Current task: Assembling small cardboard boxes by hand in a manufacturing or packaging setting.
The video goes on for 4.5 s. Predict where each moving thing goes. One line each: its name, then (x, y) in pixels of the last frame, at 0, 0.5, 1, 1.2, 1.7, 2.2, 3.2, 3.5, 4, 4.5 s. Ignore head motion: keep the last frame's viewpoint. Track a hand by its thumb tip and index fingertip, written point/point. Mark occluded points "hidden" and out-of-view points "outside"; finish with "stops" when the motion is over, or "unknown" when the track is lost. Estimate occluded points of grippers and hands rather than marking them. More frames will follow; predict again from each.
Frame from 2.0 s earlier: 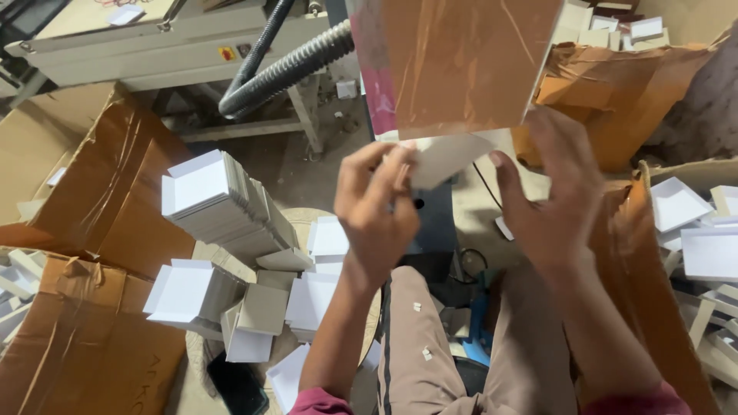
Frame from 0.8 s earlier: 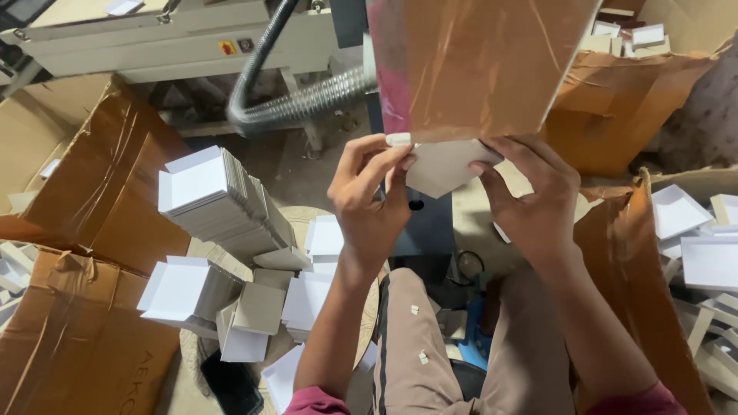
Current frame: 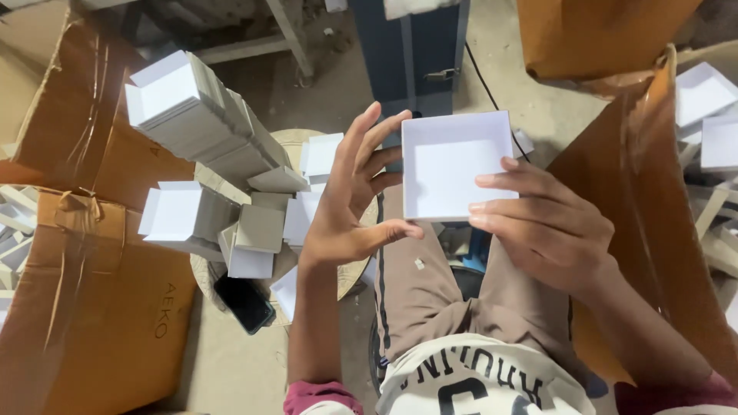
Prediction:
small white-lined cardboard box: (301, 219) (301, 219) (314, 208) (359, 210) (427, 68) (425, 57) (438, 53) (415, 68) (421, 56) (418, 67)
left hand: (423, 245)/(372, 115) (456, 265)/(419, 185) (332, 227)/(331, 227) (344, 222)/(343, 219) (378, 86)/(376, 61) (383, 91)/(391, 73) (399, 86)/(402, 76) (369, 71)/(370, 60) (386, 78)/(390, 57) (382, 71)/(363, 41)

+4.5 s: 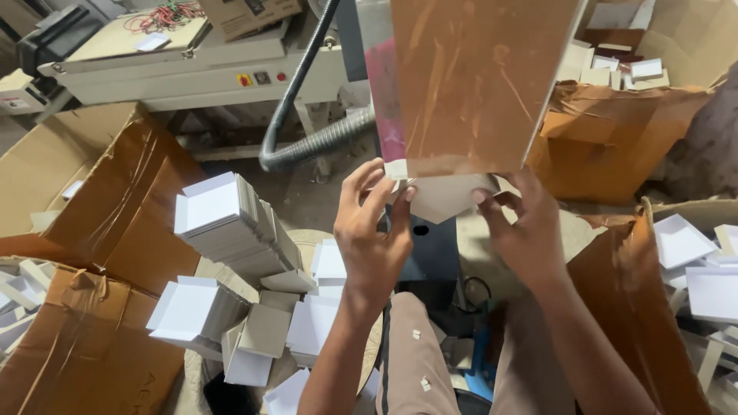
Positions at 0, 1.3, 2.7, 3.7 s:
small white-lined cardboard box: (444, 194) hidden (705, 274) (705, 274)
small white-lined cardboard box: (310, 324) (317, 306) (473, 214) (451, 200)
left hand: (412, 195)/(398, 172) (338, 321)/(337, 318) (441, 211)/(454, 204) (412, 197)/(412, 183)

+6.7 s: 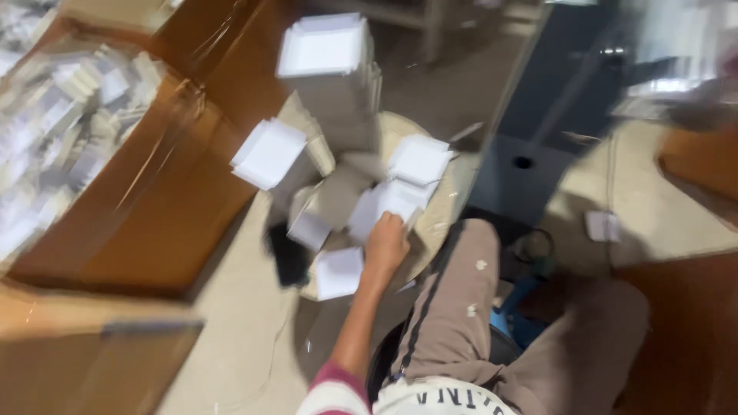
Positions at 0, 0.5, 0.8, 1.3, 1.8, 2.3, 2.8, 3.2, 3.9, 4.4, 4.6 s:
small white-lined cardboard box: (395, 203) (678, 205) (656, 173) (675, 179) (715, 162) (668, 159) (663, 158) (675, 144) (717, 328) hidden hidden
small white-lined cardboard box: hidden (426, 248) (426, 248) (426, 248) (426, 248) (426, 248) (426, 248) (426, 248) (426, 248) (398, 224) (524, 276)
left hand: (402, 232)/(403, 228) (618, 184)/(636, 157) (614, 146)/(640, 126) (632, 155)/(665, 137) (670, 163)/(678, 166) (620, 134)/(648, 109) (625, 129)/(645, 105) (626, 151)/(614, 83) (567, 330)/(574, 201) (408, 250)/(408, 246) (479, 265)/(479, 260)

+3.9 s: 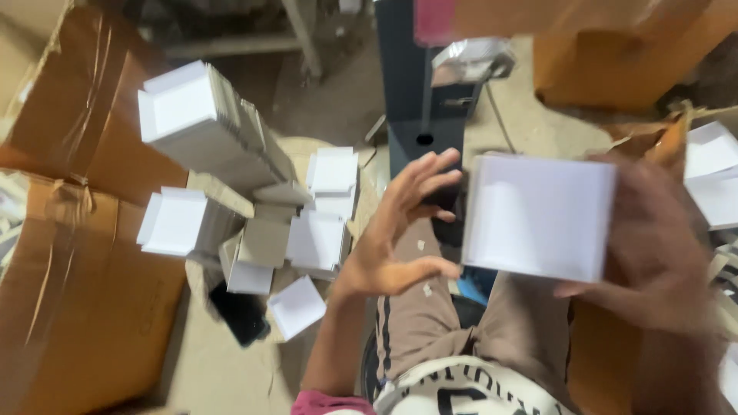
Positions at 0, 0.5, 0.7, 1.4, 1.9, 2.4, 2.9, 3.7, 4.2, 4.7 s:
small white-lined cardboard box: (315, 240) (326, 229) (433, 233) (483, 119) (487, 132) (528, 119) (500, 121) (480, 129) (530, 210) hidden
small white-lined cardboard box: hidden hidden (353, 269) (353, 269) (353, 269) (353, 269) (353, 269) (353, 269) (353, 269) (330, 228)
left hand: (447, 265)/(414, 157) (341, 249)/(340, 245) (389, 238)/(388, 234) (432, 117)/(436, 105) (438, 128)/(442, 118) (482, 134)/(495, 120) (476, 128)/(484, 117) (452, 168)/(408, 87) (467, 260)/(430, 146) (345, 247)/(344, 244)

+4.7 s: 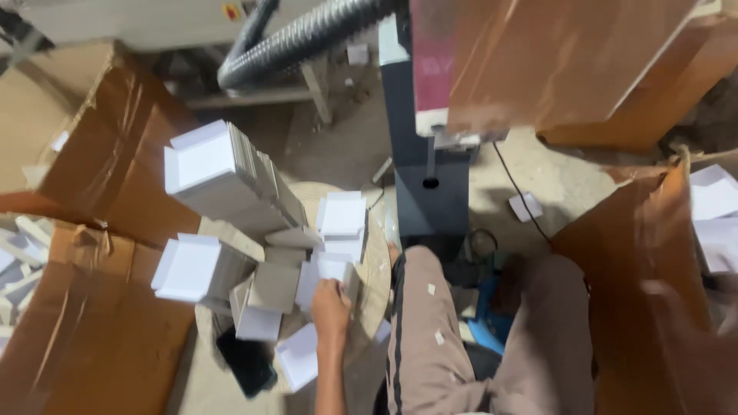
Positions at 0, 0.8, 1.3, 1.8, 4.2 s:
small white-lined cardboard box: (327, 274) (495, 171) (493, 176) (476, 166) hidden
small white-lined cardboard box: hidden (328, 308) (328, 308) (328, 308) (328, 275)
left hand: (343, 292)/(342, 288) (421, 168)/(423, 157) (436, 163)/(433, 157) (429, 156)/(432, 141) (346, 291)/(344, 290)
right hand: (620, 287)/(655, 256) (516, 172)/(526, 140) (516, 175)/(520, 155) (517, 168)/(526, 131) unknown

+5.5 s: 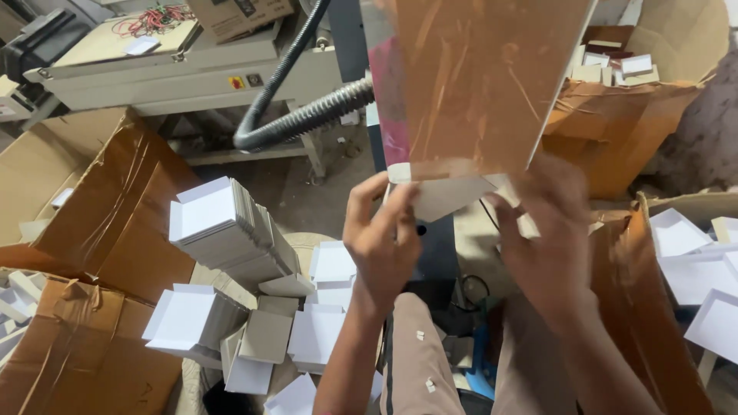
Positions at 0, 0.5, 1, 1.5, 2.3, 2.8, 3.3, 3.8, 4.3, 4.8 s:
small white-lined cardboard box: (450, 194) (463, 193) (444, 191) (441, 192) (459, 209) (495, 289) (598, 326) (732, 374) stops
small white-lined cardboard box: (315, 334) (315, 334) (315, 334) (315, 334) (315, 334) (315, 334) (314, 330) (455, 290) (448, 200) (447, 204)
left hand: (410, 194)/(416, 179) (442, 209)/(451, 202) (405, 184)/(408, 166) (388, 195)/(405, 169) (427, 251)/(384, 166) (457, 367)/(413, 229) (332, 337)/(327, 342) (407, 285)/(406, 280) (406, 201)/(410, 181) (414, 197)/(412, 187)
right hand: (499, 204)/(508, 169) (482, 209)/(484, 181) (474, 189)/(480, 162) (483, 183)/(484, 154) (488, 237)/(492, 207) (543, 373)/(561, 232) unknown

